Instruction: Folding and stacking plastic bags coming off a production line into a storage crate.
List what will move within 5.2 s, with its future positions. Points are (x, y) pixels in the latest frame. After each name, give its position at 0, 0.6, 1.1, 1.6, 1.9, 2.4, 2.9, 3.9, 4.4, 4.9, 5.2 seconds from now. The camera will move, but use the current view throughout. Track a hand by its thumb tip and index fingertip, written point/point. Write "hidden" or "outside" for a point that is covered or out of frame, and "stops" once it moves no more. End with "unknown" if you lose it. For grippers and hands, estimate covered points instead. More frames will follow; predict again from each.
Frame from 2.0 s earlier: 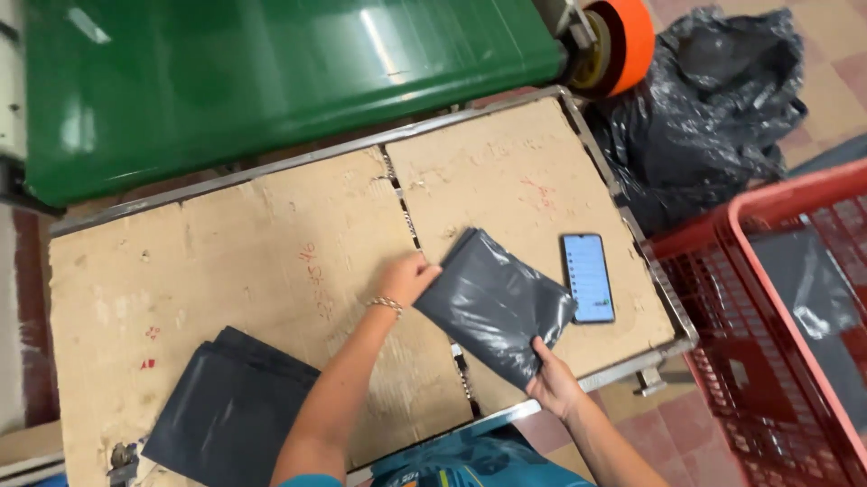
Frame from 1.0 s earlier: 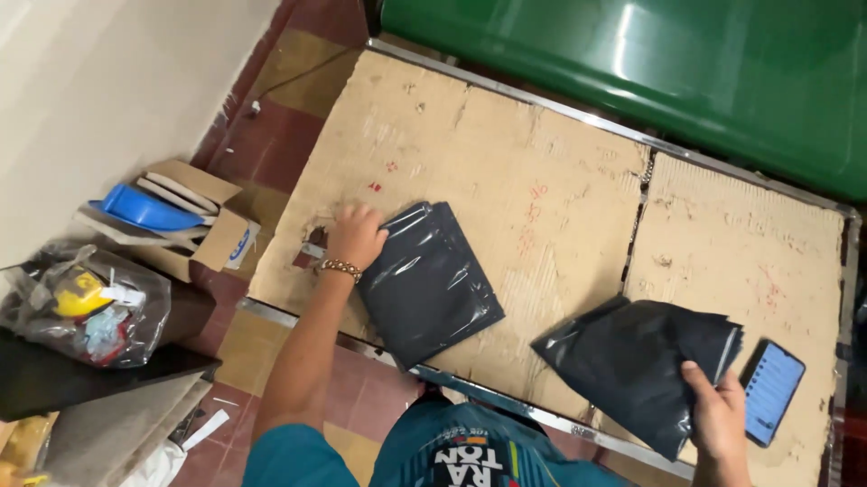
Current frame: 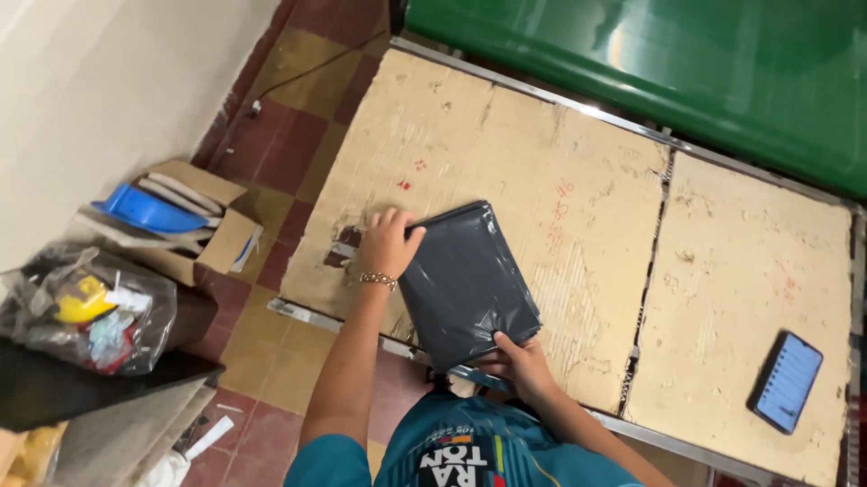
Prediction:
folded black plastic bag bundle: (465, 284) (511, 302) outside outside outside outside hidden hidden hidden hidden hidden
black plastic bag bundle: hidden hidden hidden hidden hidden outside outside (592, 306) (493, 203) (477, 179) (479, 185)
left hand: (425, 231)/(414, 224) (487, 255)/(480, 242) unknown
right hand: (495, 335)/(486, 332) (551, 332)/(589, 284) outside outside outside outside (754, 160)/(707, 168) (599, 435)/(585, 432) (578, 215)/(580, 219) (572, 245)/(573, 247) (567, 226)/(565, 233)

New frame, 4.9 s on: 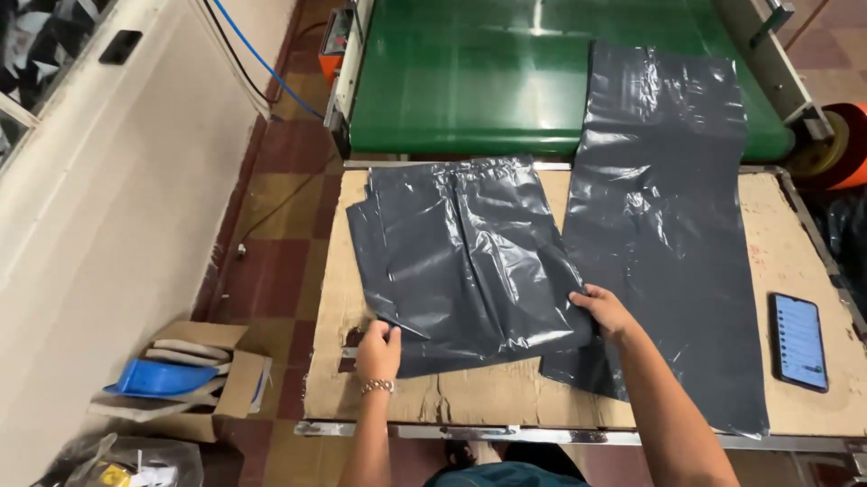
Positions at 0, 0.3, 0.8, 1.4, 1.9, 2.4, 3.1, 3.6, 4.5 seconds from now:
black plastic bag bundle: (463, 266) (467, 268) (485, 249) (497, 243) (501, 250) (499, 258) (493, 223) (474, 231) (498, 295)
left hand: (397, 330)/(389, 334) (384, 314)/(366, 323) (408, 320)/(389, 334) (421, 368)/(409, 384) (401, 371)/(397, 389) (392, 371)/(385, 368) (448, 293)/(447, 269) (486, 260)/(483, 251) (445, 402)/(442, 377)
right hand: (568, 292)/(570, 294) (556, 277)/(558, 283) (585, 274)/(564, 286) (586, 294)/(578, 297) (583, 332)/(584, 304) (577, 344)/(592, 312) (536, 219)/(561, 201) (508, 187)/(515, 184) (551, 375)/(539, 335)

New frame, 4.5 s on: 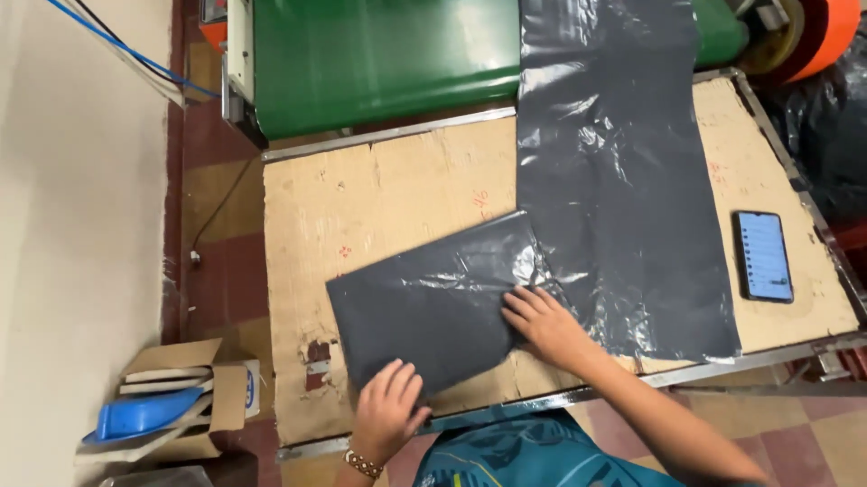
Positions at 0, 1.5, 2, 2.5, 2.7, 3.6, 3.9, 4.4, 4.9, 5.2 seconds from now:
black plastic bag bundle: (436, 308) (378, 331) stops
black plastic bag bundle: (616, 169) (591, 169) (612, 158) (620, 258) (569, 252) (539, 216) (568, 279) (567, 281) (600, 302) (624, 308)
left hand: (419, 398)/(411, 375) (547, 350)/(539, 309) (554, 323)/(565, 301) (547, 339)/(549, 354) (487, 166)/(514, 165) (577, 207)/(586, 213) (493, 195)/(534, 203) (547, 262)/(525, 254) (649, 350)/(628, 348) (616, 244)/(608, 279)
right hand: (525, 341)/(507, 305) (701, 319)/(722, 330) (805, 259)/(824, 228) outside (793, 169)/(800, 159) (647, 135)/(642, 132) (707, 224)/(713, 213) (707, 319)/(690, 298) (631, 378)/(616, 361) (695, 358)/(674, 350)

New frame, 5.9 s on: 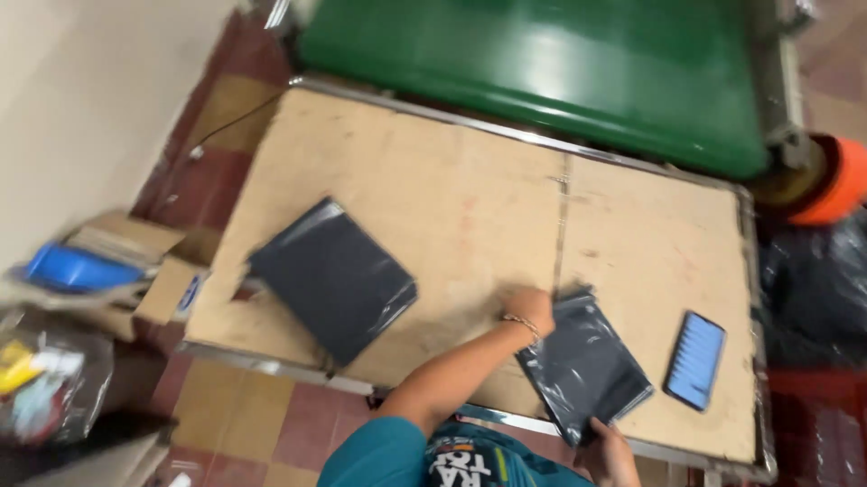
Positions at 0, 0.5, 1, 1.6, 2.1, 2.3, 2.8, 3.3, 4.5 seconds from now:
black plastic bag bundle: (583, 365) (420, 293) (345, 277) (420, 327) outside outside outside outside outside
left hand: (548, 322)/(540, 298) (359, 284)/(341, 262) (316, 236)/(291, 223) (402, 322)/(421, 298) outside outside outside (693, 455)/(681, 442) (421, 323)/(415, 314)
right hand: (592, 416)/(588, 410) (451, 320)/(457, 302) (368, 310)/(378, 308) (458, 346)/(475, 289) outside outside outside outside (696, 361)/(709, 349)

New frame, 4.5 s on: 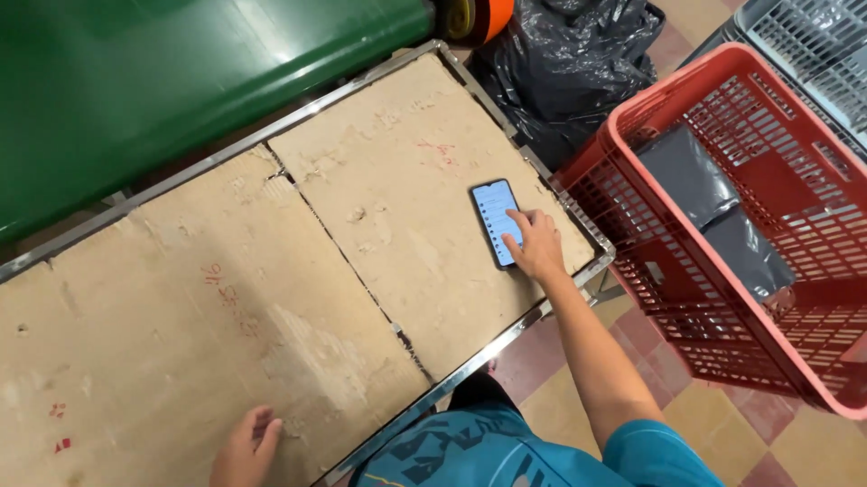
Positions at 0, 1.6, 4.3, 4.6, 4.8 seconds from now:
black plastic bag bundle: hidden outside (130, 408) (142, 408) (148, 398)
left hand: (279, 423)/(272, 414) (52, 241)/(86, 229) unknown
right hand: (505, 234)/(508, 213) (321, 104)/(314, 113) (315, 405)/(317, 397) (316, 404)/(322, 406) (324, 404)/(330, 408)

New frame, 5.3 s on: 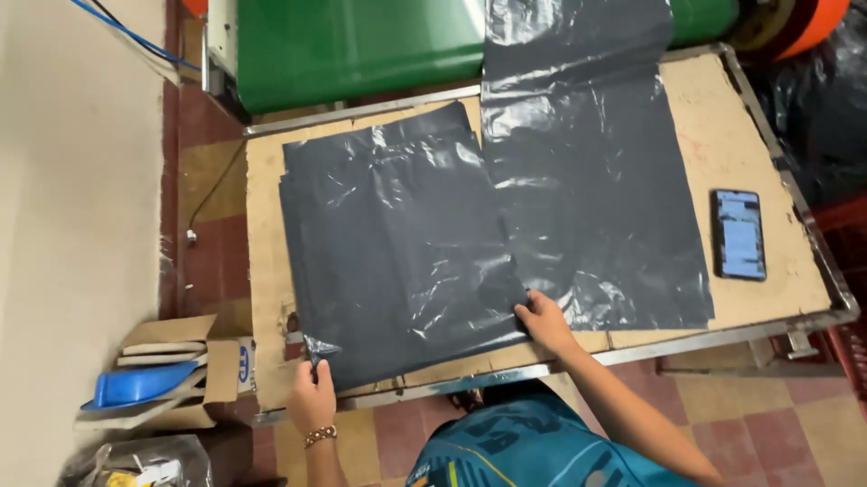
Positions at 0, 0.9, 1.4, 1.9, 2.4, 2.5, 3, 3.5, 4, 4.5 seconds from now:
black plastic bag bundle: (402, 248) (411, 235) (409, 238) (406, 240) (399, 288) (397, 292) (398, 292) (387, 290) (394, 332) (366, 301)
black plastic bag bundle: (589, 149) (589, 149) (589, 149) (589, 149) (589, 149) (589, 149) (589, 149) (589, 149) (589, 149) (581, 174)
left hand: (322, 364)/(319, 370) (296, 280)/(298, 288) (313, 255)/(288, 252) (327, 198)/(369, 210) (286, 252)/(300, 253) (304, 265)/(297, 256) (390, 286)/(363, 253) (367, 374)/(350, 324) (390, 350)/(386, 362) (307, 300)/(301, 316)
right hand: (519, 307)/(520, 308) (453, 129)/(446, 102) (446, 147)/(444, 116) (451, 142)/(448, 129) (482, 294)/(475, 294) (490, 321)/(477, 305) (407, 270)/(422, 228) (440, 306)/(448, 264) (415, 398)/(405, 384) (542, 309)/(538, 307)

